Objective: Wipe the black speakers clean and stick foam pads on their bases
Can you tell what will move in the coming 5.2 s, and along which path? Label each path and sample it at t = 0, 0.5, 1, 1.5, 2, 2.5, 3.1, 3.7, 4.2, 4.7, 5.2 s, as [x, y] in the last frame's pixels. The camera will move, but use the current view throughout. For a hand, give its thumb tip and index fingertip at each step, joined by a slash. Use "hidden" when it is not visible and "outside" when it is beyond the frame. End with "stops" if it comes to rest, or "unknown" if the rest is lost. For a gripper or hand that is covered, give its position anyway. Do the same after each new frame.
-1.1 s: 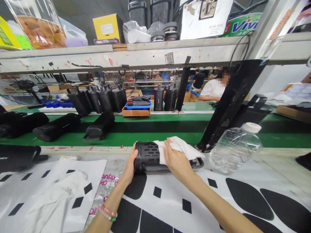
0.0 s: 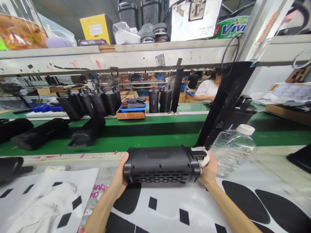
black speaker with handle: [161, 165] [157, 165] [158, 166] [168, 173] [163, 169] [167, 169] [167, 171] [156, 163] [165, 164] [165, 163] [164, 162]
white wiping cloth: [202, 156] [180, 153] [167, 154] [181, 153] [193, 151] [217, 139] [182, 111] [196, 170] [179, 126] [176, 127] [172, 126]
left hand: [128, 154]/[136, 158] [130, 154]/[134, 155] [131, 154]/[133, 149] [134, 186]/[134, 152] [124, 184]/[126, 147] [122, 162]/[127, 147] [184, 169]/[158, 119] [158, 143]/[132, 125] [164, 154]/[146, 125] [165, 148]/[147, 124] [161, 144]/[146, 123]
right hand: [204, 150]/[202, 159] [171, 156]/[168, 151] [163, 148]/[166, 156] [192, 154]/[194, 163] [188, 151]/[191, 155] [209, 142]/[208, 139] [201, 103]/[187, 103] [190, 131]/[187, 141] [181, 125]/[169, 122] [173, 134]/[169, 122] [168, 134]/[163, 124]

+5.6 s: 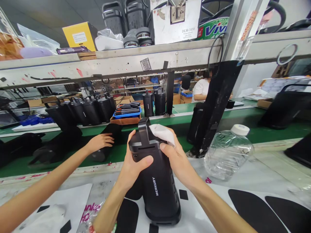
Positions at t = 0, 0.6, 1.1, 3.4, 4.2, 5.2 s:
white wiping cloth: [162, 134] [162, 133] [163, 134] [182, 129] [183, 148] [168, 134]
left hand: [152, 154]/[136, 130] [150, 154]/[137, 130] [151, 153]/[137, 130] [162, 157]/[139, 131] [153, 149]/[130, 131] [156, 154]/[132, 132]
right hand: [159, 143]/[154, 131] [159, 142]/[154, 130] [159, 143]/[154, 130] [166, 147]/[156, 130] [186, 117]/[189, 134] [166, 129]/[157, 123]

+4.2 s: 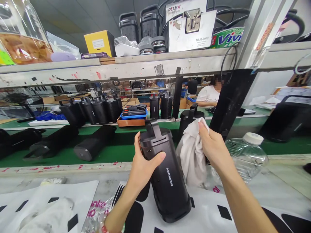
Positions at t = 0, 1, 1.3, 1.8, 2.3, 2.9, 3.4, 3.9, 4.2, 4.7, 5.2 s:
black speaker with handle: [165, 173] [168, 175] [167, 146] [164, 147] [166, 160] [160, 145] [140, 155] [86, 165] [105, 145] [123, 137] [129, 139]
white wiping cloth: [193, 152] [180, 136] [187, 129] [194, 142] [199, 154] [210, 150] [195, 165] [121, 174] [112, 157] [114, 148] [210, 151]
left hand: [162, 151]/[139, 132] [166, 156]/[142, 133] [167, 164]/[142, 136] [165, 163]/[137, 134] [164, 166]/[159, 139] [115, 136]/[128, 131] [103, 131]/[114, 136] [66, 136]/[80, 129] [38, 141]/[54, 130] [55, 136]/[68, 130] [98, 133]/[108, 130]
right hand: [197, 122]/[199, 138] [177, 132]/[167, 126] [182, 133]/[170, 124] [180, 133]/[168, 125] [181, 129]/[182, 140] [210, 120]/[210, 133] [194, 126]/[194, 133] [155, 126]/[161, 123] [127, 132]/[132, 132] [128, 146]/[132, 145] [216, 118]/[212, 119]

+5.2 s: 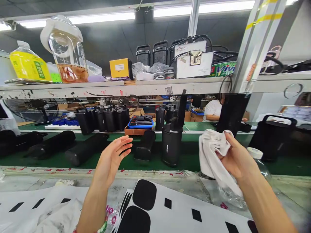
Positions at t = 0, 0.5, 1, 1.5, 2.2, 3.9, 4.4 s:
white wiping cloth: [216, 159] [178, 129] [248, 155] [191, 152] [203, 176] stops
black speaker with handle: [172, 144] [171, 144] [177, 143] [123, 147] [157, 163] [160, 166] [167, 170]
left hand: [123, 138]/[129, 136] [132, 140]/[137, 139] [136, 139]/[145, 141] [108, 146]/[94, 135] [169, 165]/[149, 140] [166, 177]/[148, 144] [174, 189]/[156, 149]
right hand: [221, 133]/[218, 133] [178, 111]/[174, 113] [245, 128]/[243, 138] [194, 152]/[193, 149] outside/[148, 217] unknown

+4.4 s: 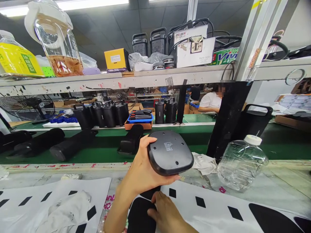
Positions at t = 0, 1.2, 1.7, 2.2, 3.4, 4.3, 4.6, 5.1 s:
black speaker with handle: [168, 161] [163, 156] [162, 156] [175, 162] [184, 163] stops
black foam pad with square cutout: [141, 216] [141, 220] [169, 196] [220, 154] [187, 158] stops
left hand: [176, 178]/[156, 141] [173, 177]/[151, 140] [170, 174]/[150, 139] [178, 191]/[160, 146] [188, 191]/[162, 137] [188, 190]/[162, 135] stops
right hand: [155, 215]/[151, 207] [152, 205]/[146, 193] unknown

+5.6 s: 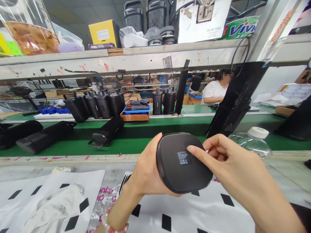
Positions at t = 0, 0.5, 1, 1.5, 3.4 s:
black speaker with handle: [183, 164] [170, 154] [133, 143] [170, 137] [153, 152]
black foam pad with square cutout: [186, 162] [171, 152] hidden hidden hidden
left hand: [183, 190]/[161, 132] [174, 174]/[145, 129] unknown
right hand: [191, 145]/[206, 151] [191, 138]/[187, 125] [175, 138]/[170, 154] [210, 124]/[211, 133] [185, 146]/[189, 153]

